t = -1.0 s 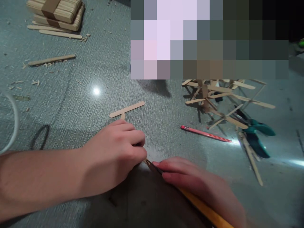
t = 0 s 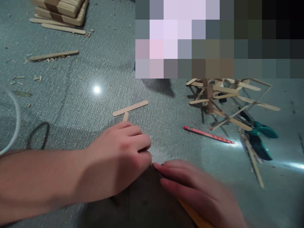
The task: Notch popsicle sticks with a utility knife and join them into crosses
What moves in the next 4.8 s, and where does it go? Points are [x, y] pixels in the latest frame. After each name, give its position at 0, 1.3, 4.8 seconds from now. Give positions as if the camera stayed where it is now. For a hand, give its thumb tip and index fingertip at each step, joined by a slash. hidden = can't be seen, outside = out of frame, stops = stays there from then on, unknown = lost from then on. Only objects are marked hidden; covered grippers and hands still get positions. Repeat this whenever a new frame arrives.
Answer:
left hand: [147, 158]/[145, 161] [144, 155]/[141, 162] [143, 153]/[144, 161]

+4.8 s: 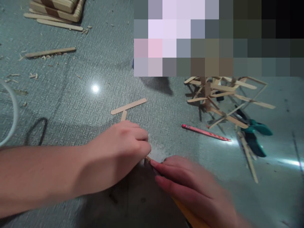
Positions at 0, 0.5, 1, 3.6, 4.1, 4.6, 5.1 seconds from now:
yellow and black utility knife: hidden [178, 218] [168, 211] [219, 210] [221, 204] [234, 202] [248, 199]
wooden popsicle stick: [148, 158] [149, 159] [150, 160] [153, 159] [154, 159] [156, 155] [155, 161]
left hand: [141, 151]/[142, 159] [144, 149]/[145, 160] [143, 149]/[145, 160] [147, 166]/[150, 166] [150, 165]/[154, 164] [152, 159]/[145, 161] [155, 156]/[154, 156]

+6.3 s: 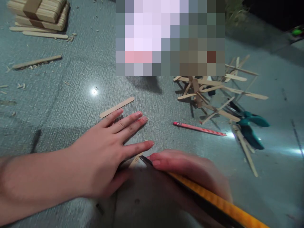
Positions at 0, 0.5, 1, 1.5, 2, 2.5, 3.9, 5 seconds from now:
yellow and black utility knife: [207, 198] [197, 202] [189, 205] [180, 208] [184, 200] [179, 200] [181, 206] [183, 198]
left hand: [131, 173]/[153, 145] [131, 171]/[153, 145] [132, 170]/[152, 145] [132, 166]/[152, 145] [132, 166]/[152, 145] stops

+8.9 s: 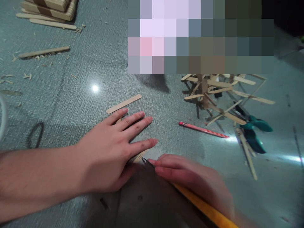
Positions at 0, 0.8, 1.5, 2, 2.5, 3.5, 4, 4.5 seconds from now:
yellow and black utility knife: hidden [191, 201] [190, 201] [188, 204] [188, 203] [188, 200] [186, 203] [181, 206]

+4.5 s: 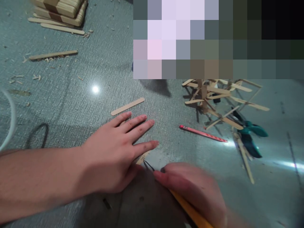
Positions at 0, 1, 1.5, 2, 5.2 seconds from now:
yellow and black utility knife: [184, 206] [188, 203] [181, 209] [188, 203] [221, 198]
wooden popsicle stick: [140, 161] [139, 161] [139, 161] [139, 161] [147, 150]
left hand: [140, 165]/[158, 144] [140, 167]/[158, 144] [140, 166]/[157, 144] [140, 167]/[157, 144] [147, 153]/[144, 155]
right hand: [165, 187]/[149, 174] [164, 182]/[152, 171] [159, 181]/[158, 195] [168, 182]/[154, 177] [174, 184]/[182, 168]

